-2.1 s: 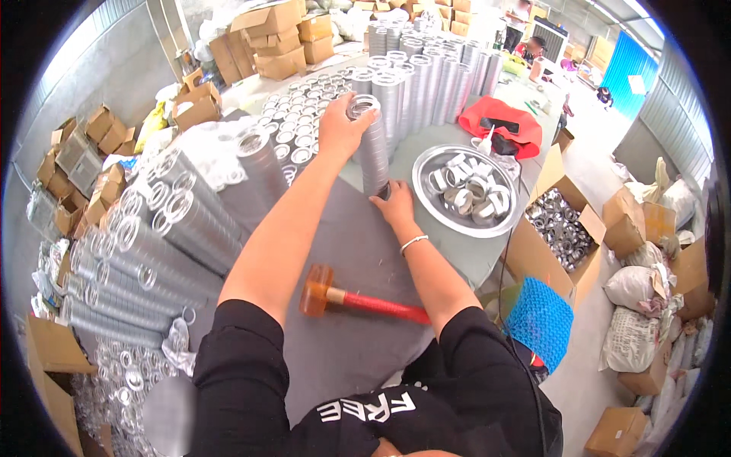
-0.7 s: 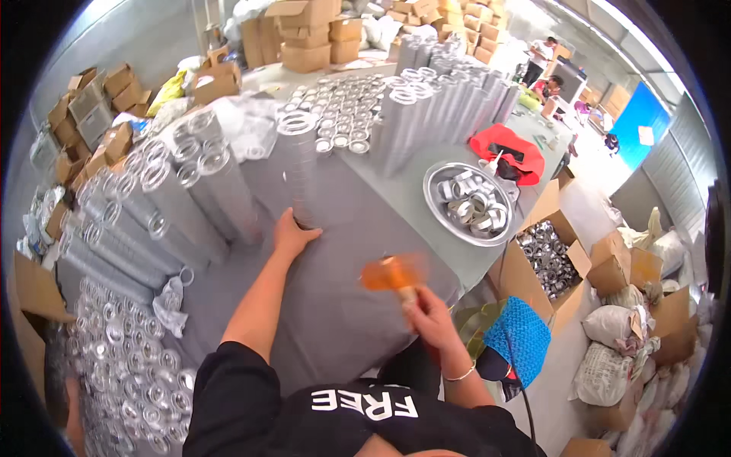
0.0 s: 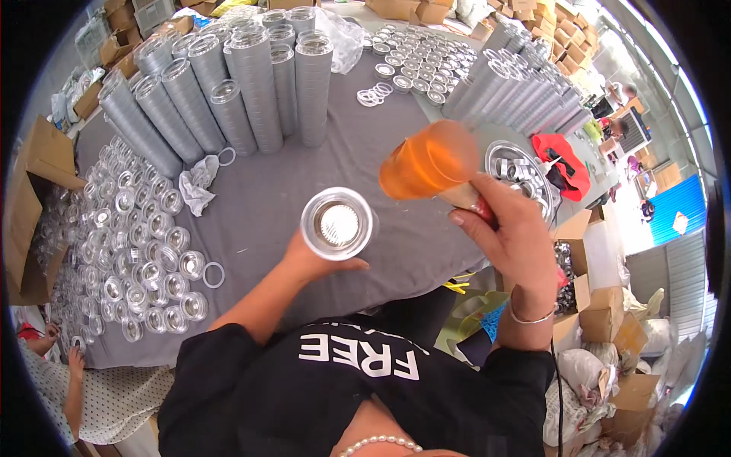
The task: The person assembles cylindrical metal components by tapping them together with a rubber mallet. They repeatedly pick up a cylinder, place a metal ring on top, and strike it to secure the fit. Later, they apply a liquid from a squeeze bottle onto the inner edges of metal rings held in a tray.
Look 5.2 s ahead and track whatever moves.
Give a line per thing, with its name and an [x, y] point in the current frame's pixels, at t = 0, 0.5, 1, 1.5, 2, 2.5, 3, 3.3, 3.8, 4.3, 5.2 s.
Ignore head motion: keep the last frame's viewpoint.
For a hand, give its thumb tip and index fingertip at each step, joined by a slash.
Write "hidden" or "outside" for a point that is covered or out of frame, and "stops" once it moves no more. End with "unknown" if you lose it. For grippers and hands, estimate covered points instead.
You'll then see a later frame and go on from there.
tall stack of silver lids: [337, 225] [381, 179] [396, 184] [389, 166] [387, 180] [299, 179] [383, 204] [307, 204] [313, 207] [315, 199] [322, 208]
short stack of silver lids: hidden hidden hidden hidden hidden [361, 226] [303, 240] hidden hidden hidden hidden
orange mallet with red handle: [448, 181] [500, 172] [547, 53] [499, 184] [448, 183] [432, 206] [432, 206] [432, 206] [428, 177] [421, 0] [443, 166]
left hand: [360, 257]/[343, 203] [410, 213]/[395, 152] [418, 207]/[401, 154] [415, 197]/[396, 146] [406, 214]/[388, 154] [323, 214]/[309, 151] [306, 273]/[265, 186] [332, 248]/[284, 131] [344, 240]/[311, 174] [339, 233]/[312, 171] [342, 244]/[314, 180]
right hand: [456, 218]/[466, 177] [485, 191]/[484, 174] [513, 118]/[519, 88] [516, 214]/[530, 183] [452, 202]/[463, 184] [352, 255]/[364, 218] [356, 248]/[357, 204] [317, 256]/[314, 210] [430, 190]/[435, 185] [370, 129]/[386, 107] [428, 192]/[436, 176]

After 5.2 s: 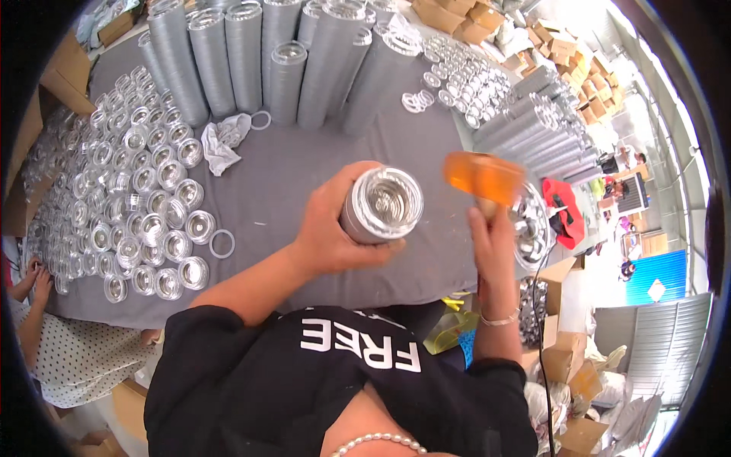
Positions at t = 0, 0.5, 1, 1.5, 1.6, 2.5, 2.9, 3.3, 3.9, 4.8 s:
tall stack of silver lids: [379, 206] [353, 206] [379, 195] [459, 143] [486, 136] [515, 154] [509, 142] [509, 142] hidden hidden
orange mallet with red handle: [487, 194] [423, 232] stops
steel bowl of metal rings: [530, 226] [530, 226] [530, 226] [530, 226] [530, 226] [530, 226] [530, 226] [522, 218] [389, 227] [344, 254]
squeeze bottle with nozzle: hidden hidden hidden [558, 210] [558, 210] [558, 210] [558, 210] [554, 208] [520, 263] [437, 280]
left hand: [395, 246]/[382, 177] [350, 262]/[321, 151] [397, 38]/[435, 71] [538, 76]/[537, 78] [555, 111]/[553, 93] [556, 146]/[561, 132] [499, 206]/[482, 202] [493, 213]/[489, 215] [302, 232]/[307, 216] [310, 309]/[322, 289]
right hand: [466, 213]/[474, 200] [342, 265]/[358, 230] [394, 319]/[342, 271] [417, 237]/[426, 201] [443, 197]/[463, 177] [471, 176]/[490, 178] [553, 211]/[554, 214] [549, 206]/[552, 211] [534, 281]/[523, 252] [451, 301]/[448, 266]

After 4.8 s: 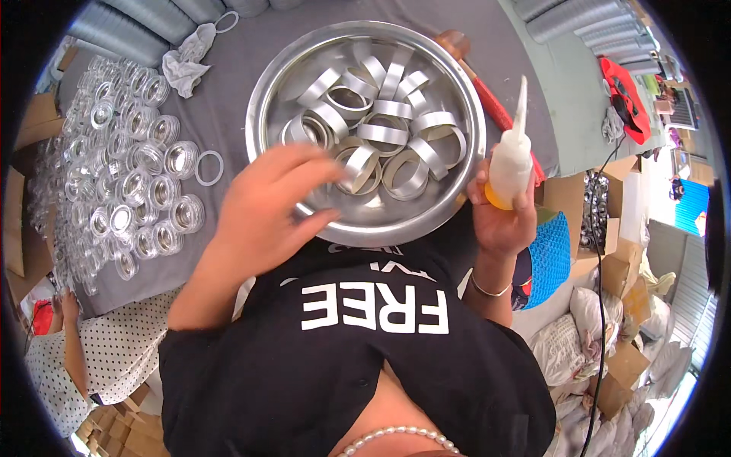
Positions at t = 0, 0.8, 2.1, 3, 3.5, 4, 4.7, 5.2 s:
squeeze bottle with nozzle: [511, 160] [519, 182] [535, 217] [499, 248] [504, 248] [508, 223] [499, 275] [478, 271]
silver metal ring: [356, 171] [354, 178] [372, 187] [401, 219] [422, 237] [429, 248] [388, 210] [394, 211]
left hand: [326, 222]/[336, 191] [348, 203]/[362, 146] [350, 176]/[381, 163] [401, 222]/[402, 189] [402, 270]/[427, 193] [397, 251]/[436, 232] [347, 163]/[414, 212] [369, 179]/[410, 198]
right hand: [526, 195]/[516, 144] [544, 205]/[524, 154] [548, 252]/[562, 176] [455, 295]/[517, 241] [499, 292]/[539, 219] [554, 218]/[532, 190] [469, 336]/[544, 249] [442, 317]/[511, 247]

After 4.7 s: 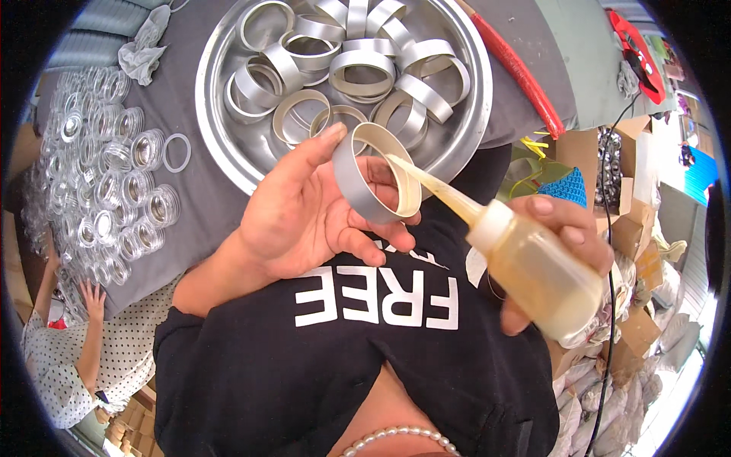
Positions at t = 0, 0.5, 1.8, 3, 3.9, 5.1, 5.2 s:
squeeze bottle with nozzle: [528, 265] [496, 258] [501, 123] [525, 250] [549, 125] [517, 234] [514, 237]
silver metal ring: [378, 173] [386, 173] outside stops
silver metal ring: [303, 117] [303, 117] [419, 154] [370, 180] outside hidden hidden
silver metal ring: [266, 26] [266, 26] [266, 26] [266, 26] [266, 26] [374, 163] [373, 162]
left hand: [319, 120]/[411, 173] [344, 137]/[406, 156] [415, 195]/[417, 111] [377, 238]/[367, 117] outside [340, 129]/[383, 129] [348, 139]/[381, 125]
right hand: [485, 331]/[582, 224] [452, 307]/[541, 222] [580, 153]/[493, 95] [459, 312]/[561, 210] [587, 136]/[548, 108] [454, 283]/[558, 203] [451, 282]/[556, 206]

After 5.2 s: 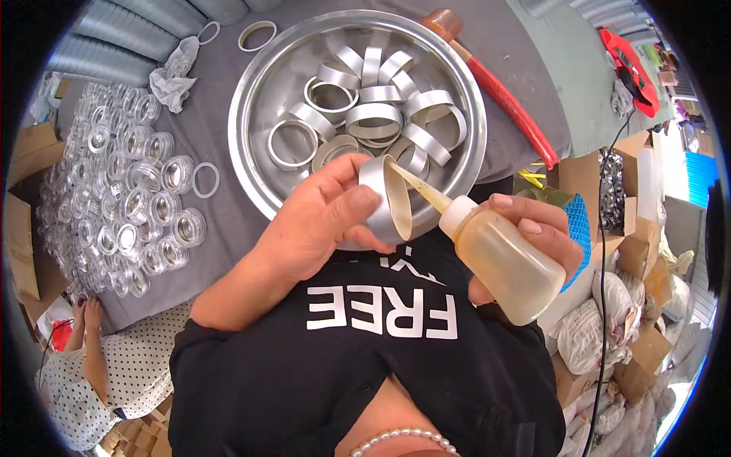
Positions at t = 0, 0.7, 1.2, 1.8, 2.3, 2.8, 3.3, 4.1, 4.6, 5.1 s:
squeeze bottle with nozzle: [500, 256] [537, 211] [541, 159] [548, 161] [593, 128] [510, 236] [530, 242] [563, 151] [567, 163] [548, 161]
silver metal ring: [385, 199] [412, 210] [233, 78] [215, 79] stops
silver metal ring: [292, 144] [292, 144] [292, 144] [295, 153] [337, 126] [373, 181] [397, 203] [208, 96] [217, 101] [217, 101]
silver metal ring: [338, 154] [338, 154] [338, 154] [338, 154] [338, 154] [338, 154] [338, 154] [338, 154] [349, 168] [319, 210]
left hand: [365, 180]/[391, 167] [402, 237]/[409, 179] [265, 98]/[225, 53] [294, 172]/[290, 125] [330, 141]/[345, 83] [339, 150]/[384, 151] [399, 251]/[393, 148] [222, 100]/[189, 67] [365, 193]/[344, 146] [322, 231]/[326, 175]
right hand: [450, 298]/[534, 227] [545, 228]/[551, 169] [569, 158]/[535, 144] [584, 163]/[535, 143] [633, 161]/[591, 106] [451, 294]/[547, 200] [479, 291]/[547, 193] [593, 154]/[558, 128] [597, 166]/[564, 143] [584, 167]/[533, 141]

